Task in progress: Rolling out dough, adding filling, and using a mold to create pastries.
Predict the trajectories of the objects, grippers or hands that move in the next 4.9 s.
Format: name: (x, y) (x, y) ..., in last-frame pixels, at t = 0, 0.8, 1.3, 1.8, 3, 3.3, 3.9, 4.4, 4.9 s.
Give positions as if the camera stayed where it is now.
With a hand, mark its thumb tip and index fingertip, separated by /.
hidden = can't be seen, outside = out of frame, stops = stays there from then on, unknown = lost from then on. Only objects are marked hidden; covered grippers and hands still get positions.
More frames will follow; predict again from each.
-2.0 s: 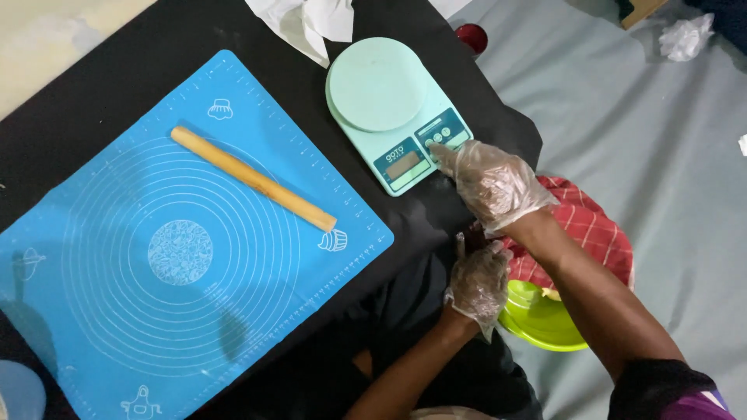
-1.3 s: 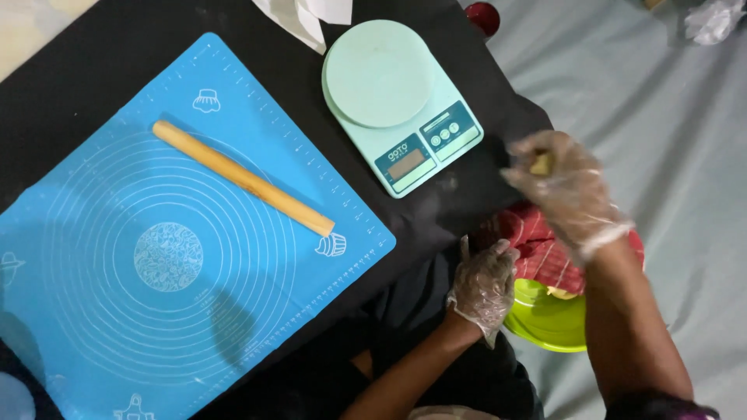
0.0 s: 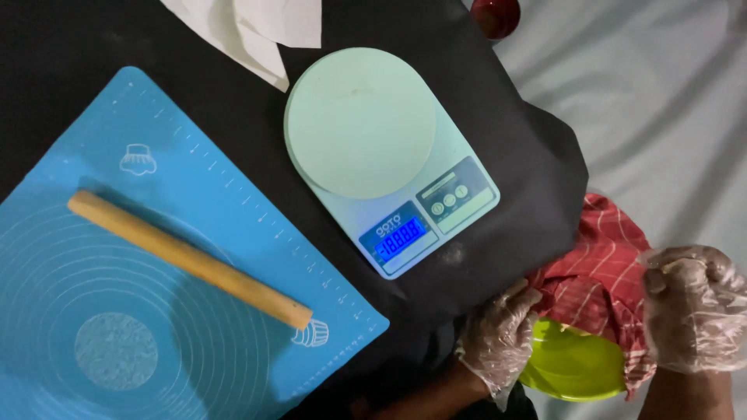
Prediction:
red checked cloth: (598, 280) (631, 280) (624, 275) (564, 301) (539, 312) (550, 304) (566, 300) (556, 316) (517, 286)
small dough piece: hidden (731, 272) (714, 246) (465, 157) (313, 296) stops
left hand: (532, 317)/(537, 295) (556, 311)/(562, 295) (551, 309)/(556, 290) (526, 316)/(533, 296) (480, 325)/(471, 307) (486, 320)/(484, 315) (502, 316)/(499, 309) (488, 312)/(478, 317) (464, 301)/(464, 294)
right hand: (692, 268)/(665, 257) (727, 268)/(721, 271) (700, 241)/(692, 243) (459, 153)/(461, 139) (527, 383)/(529, 376) (517, 335)/(533, 361) (521, 335)/(533, 348) (516, 365)/(523, 360) (521, 398)/(515, 384)

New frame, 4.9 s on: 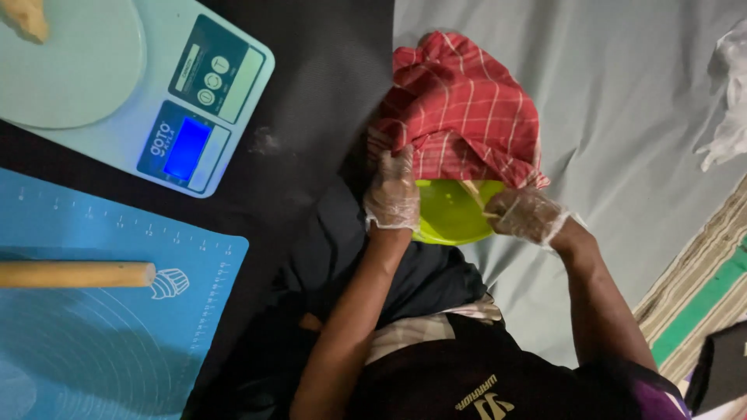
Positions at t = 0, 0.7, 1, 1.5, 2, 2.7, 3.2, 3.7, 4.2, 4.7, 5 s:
red checked cloth: (458, 117) (490, 147) (455, 131) (447, 153) (431, 164) (429, 203) (452, 188) (478, 146) (464, 151) (448, 151) (448, 160)
lime green bowl: (455, 201) (455, 201) (455, 201) (455, 201) (455, 201) (455, 201) (425, 265) (402, 126) (434, 193) stops
small dough piece: hidden (493, 214) (541, 198) (568, 198) (543, 221) hidden hidden hidden hidden hidden hidden
left hand: (409, 155)/(406, 148) (433, 197)/(433, 167) (403, 176)/(387, 182) (366, 169)/(361, 155) (352, 211)/(353, 197) (349, 254)/(341, 238) (384, 204)/(378, 178) (420, 220)/(367, 165) (382, 174)/(373, 166) (401, 211)/(346, 192) (410, 216)/(401, 218)
right hand: (492, 225)/(487, 215) (505, 202)/(499, 201) (517, 221)/(535, 197) (545, 197)/(558, 198) (528, 225)/(537, 219) (496, 287)/(490, 269) (502, 221)/(505, 220) (467, 245)/(465, 254) (484, 227)/(487, 239) (510, 209)/(505, 215) (517, 219)/(517, 227)

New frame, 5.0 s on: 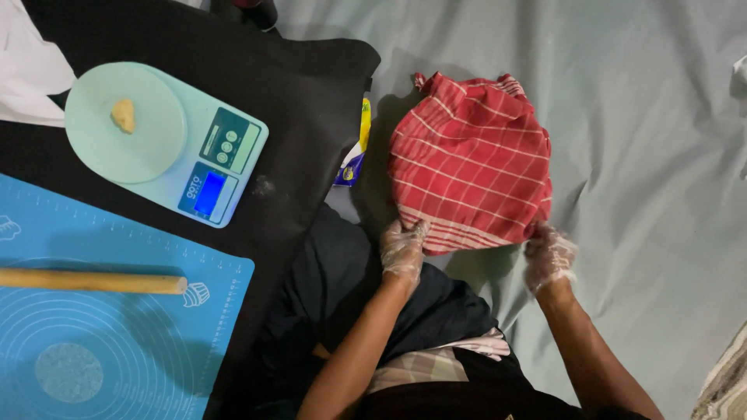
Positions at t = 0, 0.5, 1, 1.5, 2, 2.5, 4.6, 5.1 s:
red checked cloth: (470, 163) (454, 131) (457, 131) (477, 130) (526, 276) stops
small dough piece: hidden hidden hidden hidden (300, 117) hidden outside outside
left hand: (434, 214)/(425, 217) (359, 178)/(343, 168) (397, 182)/(374, 154) (376, 167)/(377, 155) (375, 222)/(380, 215) (389, 229)/(393, 213) (13, 220)/outside outside
right hand: (540, 225)/(539, 232) (522, 132)/(519, 141) (498, 197)/(509, 184) (561, 177)/(568, 172) (323, 127)/(303, 119) (18, 82)/outside unknown

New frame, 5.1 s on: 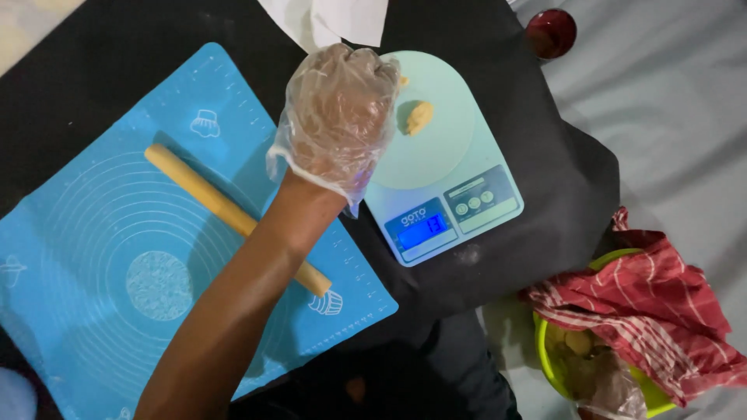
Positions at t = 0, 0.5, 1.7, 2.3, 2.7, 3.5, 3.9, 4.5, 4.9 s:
small dough piece: (402, 81) (475, 183) stops
small dough piece: hidden hidden outside (637, 380) (537, 291) (473, 215) stops
left hand: (375, 75)/(381, 69) (585, 418)/(606, 399) outside outside outside/(597, 416) outside outside (565, 406)/(574, 403) (557, 354)/(567, 334)

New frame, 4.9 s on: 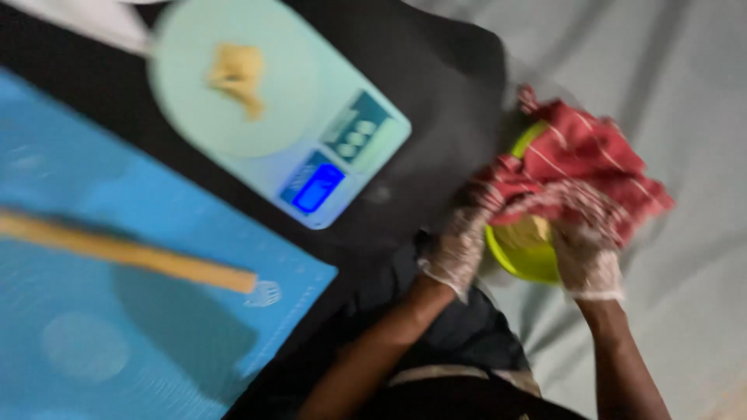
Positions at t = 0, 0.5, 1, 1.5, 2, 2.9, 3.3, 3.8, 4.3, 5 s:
red checked cloth: (574, 173) (574, 173) (574, 173) (574, 173) (574, 173) (574, 173) (572, 190) (559, 191) (549, 218) (486, 237)
small dough piece: (247, 65) (247, 65) (247, 65) (247, 65) outside (260, 287) (260, 287) (260, 287) (260, 287) (146, 307)
left hand: (510, 197)/(516, 178) (523, 224)/(530, 200) (527, 222)/(539, 195) (464, 244)/(461, 238) (236, 354)/(212, 350) (357, 318)/(346, 316) (474, 233)/(484, 210) (453, 211)/(457, 204) (451, 229)/(457, 217) (97, 338)/(64, 324)
right hand: (559, 231)/(558, 229) (578, 246)/(580, 244) (576, 245)/(581, 233) (425, 112)/(410, 34) outside (349, 301)/(330, 262) (549, 218)/(567, 202) (592, 225)/(593, 227) (560, 312)/(554, 308) (133, 237)/(112, 217)

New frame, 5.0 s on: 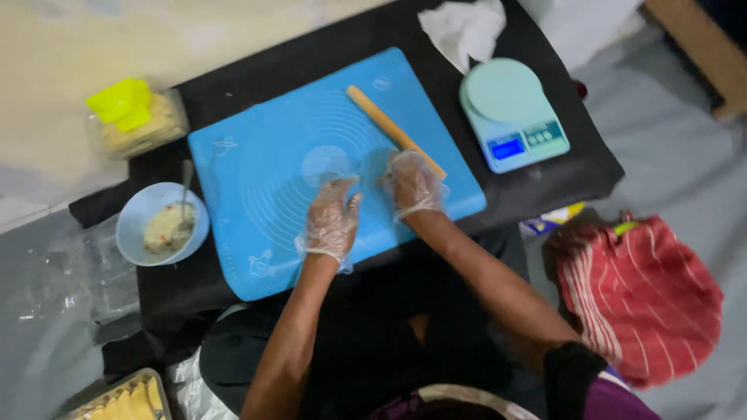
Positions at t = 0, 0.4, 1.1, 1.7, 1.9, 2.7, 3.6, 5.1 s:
wooden rolling pin: (394, 131) (394, 131) (394, 131) (394, 131) (394, 131) (442, 138) (464, 106) (464, 106)
small dough piece: (402, 192) (367, 183) (323, 152) (318, 149) (310, 156) (334, 157) (328, 156) (325, 156)
left hand: (361, 197)/(358, 181) (355, 185)/(349, 169) (335, 170)/(327, 157) (327, 159)/(325, 155) (324, 156)/(324, 152) (331, 161)/(334, 165) (325, 163)/(334, 162) (329, 166)/(328, 163)
right hand: (399, 171)/(397, 158) (372, 178)/(371, 174) (332, 164)/(332, 150) (320, 174)/(326, 160) (322, 160)/(333, 171) (430, 139)/(440, 118) (326, 172)/(329, 155) (334, 170)/(323, 160)

